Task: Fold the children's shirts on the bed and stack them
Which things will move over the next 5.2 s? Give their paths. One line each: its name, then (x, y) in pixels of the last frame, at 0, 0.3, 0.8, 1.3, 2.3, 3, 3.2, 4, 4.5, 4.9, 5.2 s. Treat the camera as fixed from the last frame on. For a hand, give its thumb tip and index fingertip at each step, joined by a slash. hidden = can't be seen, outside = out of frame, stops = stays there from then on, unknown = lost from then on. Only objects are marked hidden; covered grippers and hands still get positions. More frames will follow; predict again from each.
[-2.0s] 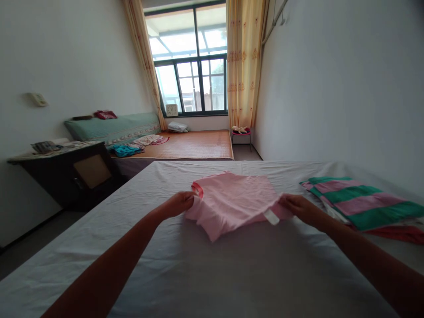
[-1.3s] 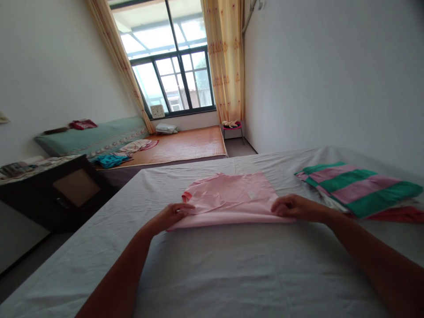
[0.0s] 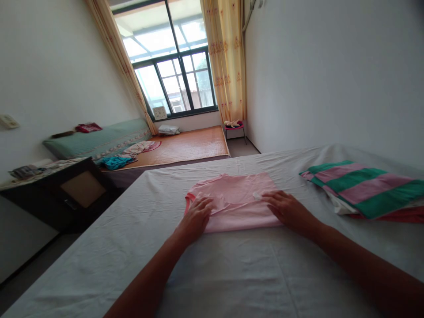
pale pink shirt: (234, 203) (236, 203) (232, 205) (232, 204) (232, 204) (229, 208) (227, 209) (230, 207) (235, 205) (234, 202) (235, 210)
left hand: (208, 214)/(217, 206) (219, 220)/(219, 205) (196, 204)/(195, 197) (198, 201)/(198, 193) (190, 216)/(197, 220) (189, 219)/(199, 219) (186, 216)/(197, 216) (206, 217)/(208, 208) (199, 184)/(198, 182) (201, 176)/(203, 178) (194, 208)/(198, 211)
right hand: (270, 208)/(260, 202) (265, 218)/(256, 206) (269, 212)/(263, 199) (269, 212)/(262, 199) (269, 212)/(263, 200) (219, 207)/(208, 199) (222, 209)/(213, 213) (236, 210)/(230, 202) (254, 176)/(256, 176) (260, 174)/(255, 174) (275, 193)/(268, 197)

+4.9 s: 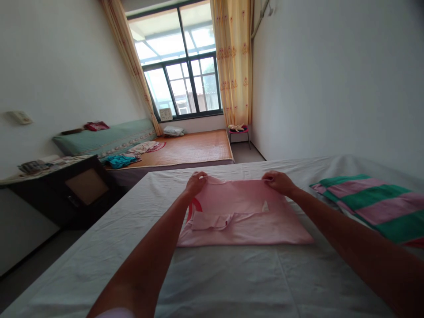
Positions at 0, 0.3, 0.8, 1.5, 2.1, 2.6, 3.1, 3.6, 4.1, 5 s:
pale pink shirt: (240, 213) (242, 222) (242, 224) (237, 225) (239, 224) (250, 223) (239, 226) (205, 231) (207, 232) (214, 226)
left hand: (206, 183)/(208, 185) (198, 218)/(202, 221) (206, 213)/(203, 217) (195, 208)/(195, 197) (216, 223)/(215, 211) (214, 222)/(211, 210) (198, 212)/(202, 212) (179, 204)/(187, 206) (200, 217)/(206, 208) (203, 219)/(205, 213)
right hand: (268, 184)/(264, 184) (286, 207)/(278, 210) (278, 212)/(278, 212) (234, 205)/(233, 196) (231, 224)/(234, 209) (289, 210)/(291, 201) (278, 211)/(280, 212) (197, 209)/(204, 208) (206, 218)/(203, 213) (220, 216)/(222, 217)

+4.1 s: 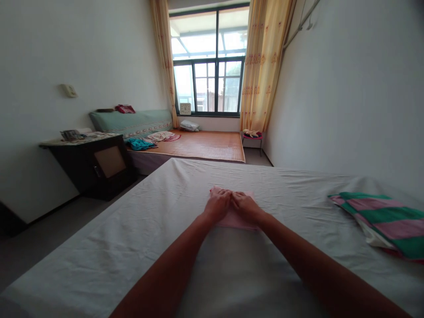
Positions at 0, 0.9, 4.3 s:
pale pink shirt: (232, 212) (238, 209) (386, 198)
green and pink striped shirt: (386, 218) (386, 218) outside
white printed shirt: (376, 239) (376, 239) outside
left hand: (227, 198)/(232, 192) (229, 201)/(229, 197) (413, 213)/(402, 199)
right hand: (232, 200)/(228, 196) (247, 200)/(246, 203) outside/(414, 213)

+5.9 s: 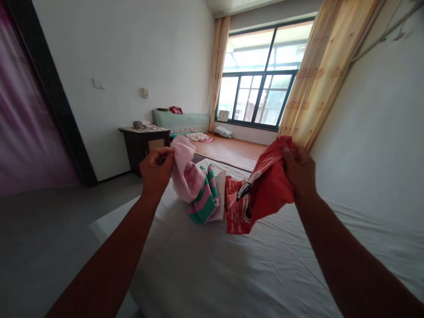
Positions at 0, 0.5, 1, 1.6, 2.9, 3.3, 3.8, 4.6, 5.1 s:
pale pink shirt: (185, 172) (178, 196) (178, 196) (178, 196) (178, 196) (178, 196) (178, 196) (178, 196) (178, 214)
green and pink striped shirt: (203, 199) (213, 200) (211, 204) (207, 179) (205, 166) (195, 183) (187, 190) stops
white printed shirt: (219, 194) (219, 194) (222, 200) (228, 182) (239, 172) (214, 192) (213, 193) (216, 194) (216, 194)
rust orange shirt: (299, 191) (263, 200) (230, 209) (230, 209) (230, 209) (230, 209) (232, 200) (246, 171) (218, 198)
red shirt with lettering: (264, 190) (254, 230) (256, 224) (256, 224) (256, 224) (256, 224) (256, 224) (256, 224) (258, 228)
left hand: (173, 158)/(173, 153) (207, 195)/(209, 191) (210, 198)/(208, 197) (200, 156)/(198, 157) (204, 122)/(201, 124) (196, 167)/(196, 168) (205, 174)/(208, 175) (175, 178)/(177, 179) (172, 212)/(174, 209)
right hand: (284, 151)/(283, 147) (236, 191)/(238, 197) (217, 199)/(215, 200) (244, 165)/(244, 165) (251, 137)/(253, 135) (235, 188)/(237, 190) (242, 191)/(240, 191) (255, 135)/(254, 134) (266, 216)/(271, 218)

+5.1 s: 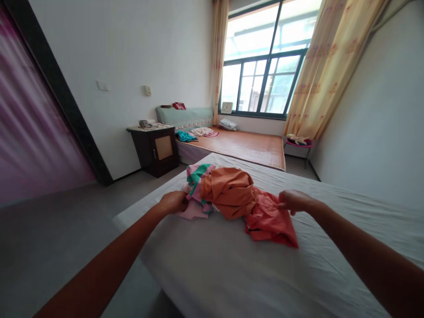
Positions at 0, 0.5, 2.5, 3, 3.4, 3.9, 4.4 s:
pale pink shirt: (193, 208) (195, 208) (194, 190) stops
green and pink striped shirt: (198, 181) (198, 181) (198, 181) (198, 181) (229, 215) (223, 205) (248, 196)
white printed shirt: (215, 207) (215, 207) (215, 207) (240, 175) (311, 212) (313, 212) (317, 209)
rust orange shirt: (229, 191) (229, 191) hidden (210, 171) stops
red shirt with lettering: (270, 218) (272, 218) (246, 170) stops
right hand: (278, 207)/(283, 208) (278, 208)/(276, 208) (254, 138)/(248, 137) (265, 172)/(261, 174) (366, 206)/(362, 211) (374, 225)/(366, 228) (370, 222)/(361, 223)

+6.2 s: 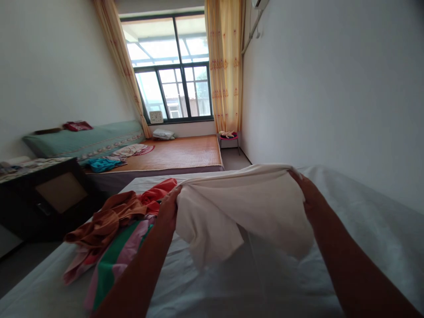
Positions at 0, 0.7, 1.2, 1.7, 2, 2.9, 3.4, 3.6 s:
white printed shirt: (242, 210) (228, 205) (248, 220) (250, 228) (249, 228) (243, 213) (237, 212) (239, 219)
left hand: (183, 188)/(187, 184) (205, 224)/(211, 215) (186, 197)/(188, 191) (192, 204)/(195, 204) (205, 203)/(204, 196) (201, 199)/(201, 195) (189, 240)/(195, 215) (183, 265)/(196, 246)
right hand: (287, 176)/(281, 173) (262, 205)/(260, 205) (296, 175)/(292, 179) (288, 189)/(290, 180) (277, 198)/(284, 189) (277, 210)/(268, 202) (304, 235)/(287, 232) (312, 235)/(305, 236)

